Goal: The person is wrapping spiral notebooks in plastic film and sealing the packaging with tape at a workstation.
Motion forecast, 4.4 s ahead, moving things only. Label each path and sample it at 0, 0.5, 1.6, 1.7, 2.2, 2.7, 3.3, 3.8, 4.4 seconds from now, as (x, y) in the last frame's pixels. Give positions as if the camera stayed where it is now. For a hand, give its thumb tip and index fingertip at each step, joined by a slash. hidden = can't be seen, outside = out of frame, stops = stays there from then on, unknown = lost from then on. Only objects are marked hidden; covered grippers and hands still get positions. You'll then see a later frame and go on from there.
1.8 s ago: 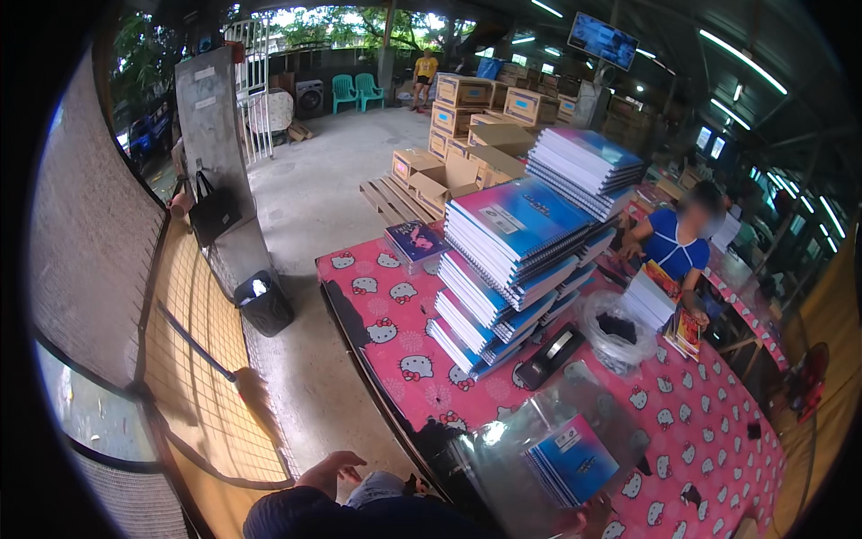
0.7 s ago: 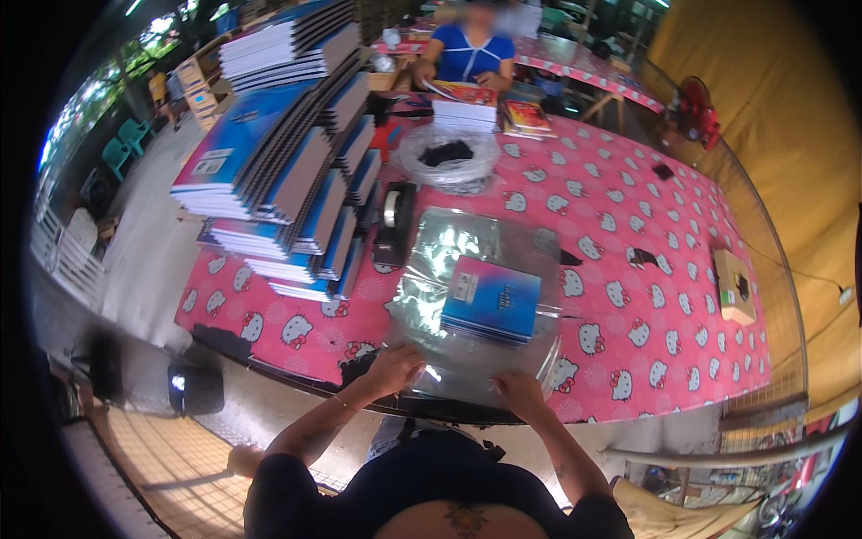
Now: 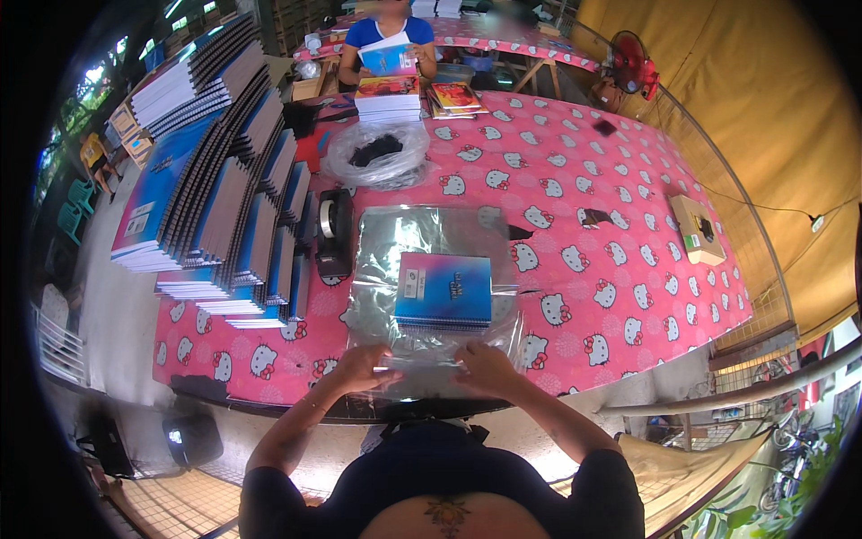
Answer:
clear plastic film sheet: (434, 310) (435, 295) (432, 290) (434, 292) (436, 280) (433, 287) (426, 282) (428, 280) (400, 241)
left hand: (391, 367)/(387, 359) (362, 312)/(362, 306) (380, 291)/(382, 294) (381, 291)/(382, 295) (369, 286)/(368, 284) (351, 311)/(342, 287) unknown
right hand: (458, 372)/(463, 361) (498, 357)/(495, 339) (490, 292)/(484, 297) (491, 292)/(484, 297) (513, 280)/(515, 276) (427, 333)/(433, 299) (426, 337)/(433, 299) (429, 326)/(438, 294) (424, 328)/(433, 294)

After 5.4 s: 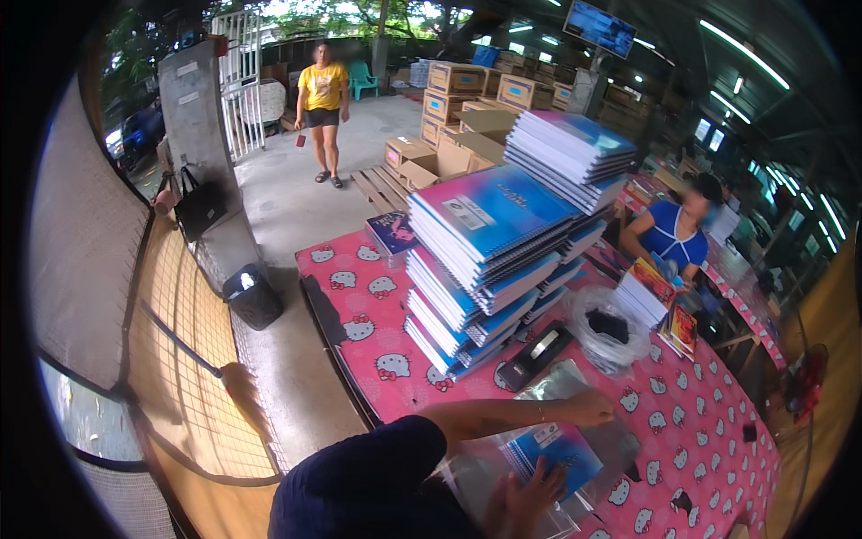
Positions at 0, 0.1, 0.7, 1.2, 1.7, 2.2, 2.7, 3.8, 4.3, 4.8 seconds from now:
left hand: (612, 417)/(603, 415) (593, 424)/(590, 422) (587, 421)/(594, 417) (596, 418)/(606, 413) (598, 428)/(607, 421) (560, 457)/(570, 450) (549, 467)/(560, 457) (545, 457)/(564, 451) (524, 408)/(535, 399) (538, 404)/(529, 411)
right hand: (513, 479)/(546, 460) (511, 481)/(544, 463) (505, 480)/(535, 464) (506, 480)/(536, 464) (509, 482)/(543, 464) (509, 470)/(547, 456) (516, 473)/(551, 459) (614, 497)/(628, 491) (558, 463)/(561, 460) (560, 461)/(564, 458)

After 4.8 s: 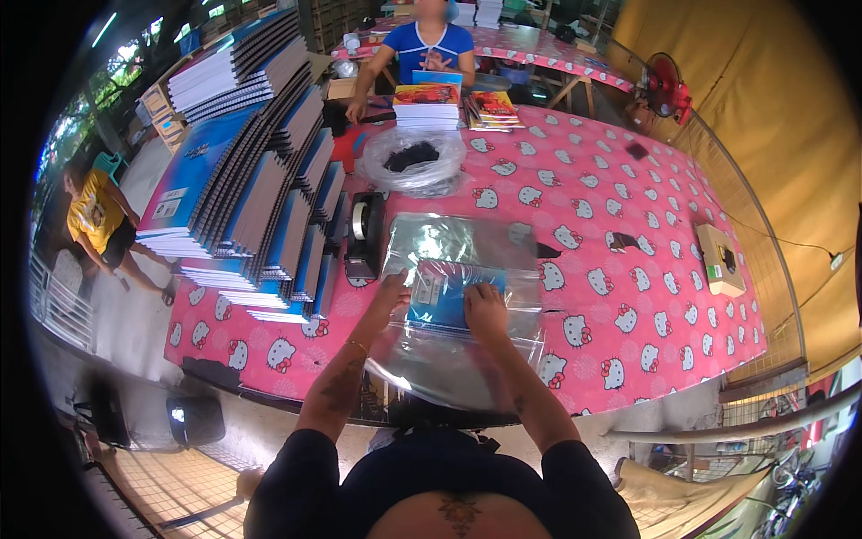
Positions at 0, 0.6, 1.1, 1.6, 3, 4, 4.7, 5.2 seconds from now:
clear plastic film sheet: (461, 296) (458, 296) (473, 302) (472, 296) (459, 302) (469, 308) (468, 304) (470, 275)
left hand: (405, 270)/(408, 280) (419, 286)/(408, 273) (474, 293)/(474, 283) (470, 311)/(470, 301) (355, 275)/(355, 276) (467, 313)/(440, 308) (468, 346)/(476, 328) (447, 311)/(435, 271)
right hand: (469, 296)/(468, 291) (471, 298)/(469, 290) (444, 340)/(460, 308) (455, 334)/(466, 300) (467, 341)/(472, 309) (456, 340)/(469, 305) (480, 273)/(484, 267) (502, 310)/(509, 265)

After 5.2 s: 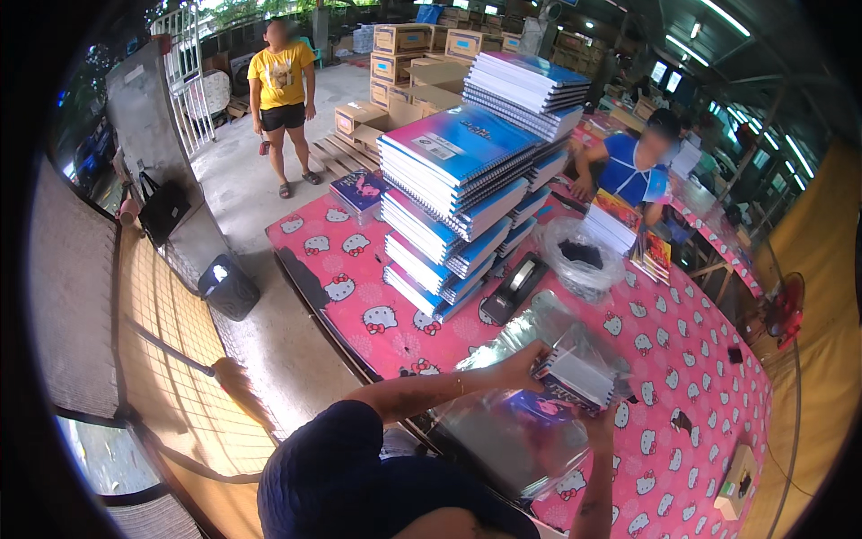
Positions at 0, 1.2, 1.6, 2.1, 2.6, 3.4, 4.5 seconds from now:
small stack of blue spiral notebooks: (568, 384) (581, 377) (579, 375) (580, 390) (583, 395) (576, 398) (569, 399)
left hand: (539, 389)/(552, 354) (481, 307)/(478, 309) (555, 329)/(565, 320) (581, 350)/(587, 349) (571, 344)/(578, 343) (585, 363)/(590, 361) (608, 338)/(595, 344)
right hand: (573, 416)/(601, 387) (560, 360)/(579, 340) (557, 357)/(574, 340) (610, 408)/(635, 394) (568, 416)/(597, 384) (558, 417)/(579, 380) (611, 372)/(607, 367)

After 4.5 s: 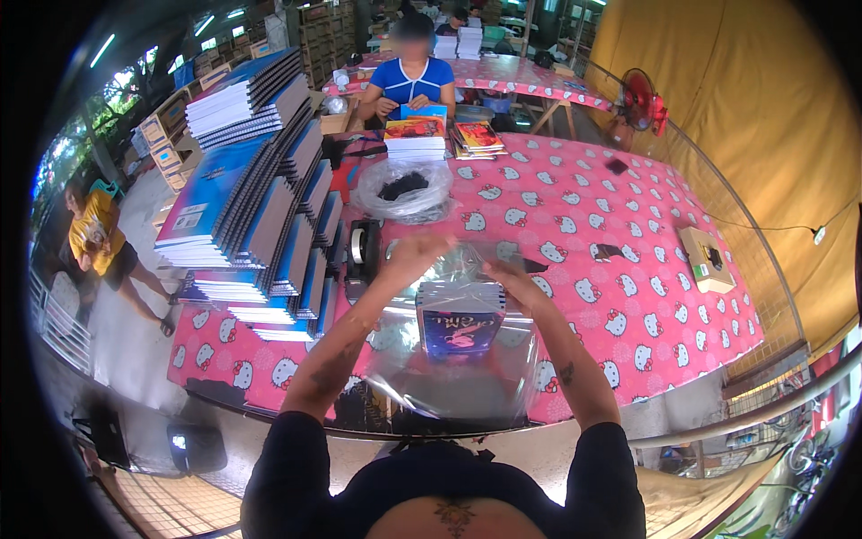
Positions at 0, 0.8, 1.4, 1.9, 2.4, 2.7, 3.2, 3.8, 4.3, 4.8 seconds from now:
small stack of blue spiral notebooks: (459, 319) (460, 317) (456, 323) (460, 323) (459, 323) (462, 323) (455, 324) (463, 326) (457, 338) (442, 346)
clear plastic film sheet: (459, 292) (459, 293) (458, 303) (461, 301) (458, 305) (461, 306) (457, 305) (464, 315) (457, 314) (442, 327)
left hand: (451, 242)/(448, 255) (445, 287)/(456, 273) (445, 303)/(450, 283) (453, 270)/(453, 274) (356, 276)/(355, 279) (346, 303)/(348, 305) (456, 293)/(447, 294) (473, 324)/(467, 287) (425, 331)/(413, 300) (356, 274)/(348, 275)
right hand: (486, 264)/(485, 261) (475, 276)/(471, 255) (472, 309)/(473, 299) (474, 294)/(474, 285) (476, 291)/(477, 283) (478, 291)/(479, 282) (472, 292)/(476, 277) (492, 351)/(474, 352) (485, 345)/(483, 320) (443, 330)/(443, 303)

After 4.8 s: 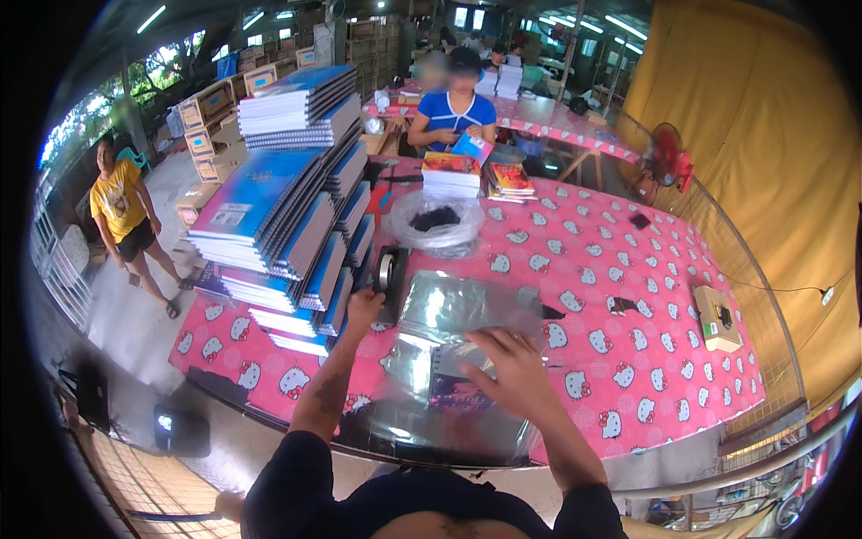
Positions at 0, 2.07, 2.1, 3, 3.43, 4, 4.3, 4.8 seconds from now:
small stack of blue spiral notebooks: (467, 379) (470, 381) (469, 384) (467, 380) (464, 401) (471, 383) stops
clear plastic film sheet: (470, 361) (487, 356) (482, 360) (469, 362) (469, 386) (473, 364) stops
left hand: (383, 296)/(374, 295) (491, 387)/(505, 352) (490, 383)/(505, 352) (462, 362)/(476, 332) (459, 387)/(476, 367) (469, 363)/(467, 337) (458, 320)/(456, 322) (381, 299)/(380, 299)
right hand: (470, 364)/(474, 338) (511, 347)/(518, 324) (505, 344)/(508, 326) (496, 382)/(489, 346) (485, 388)/(481, 359) (492, 365)/(493, 341) stops

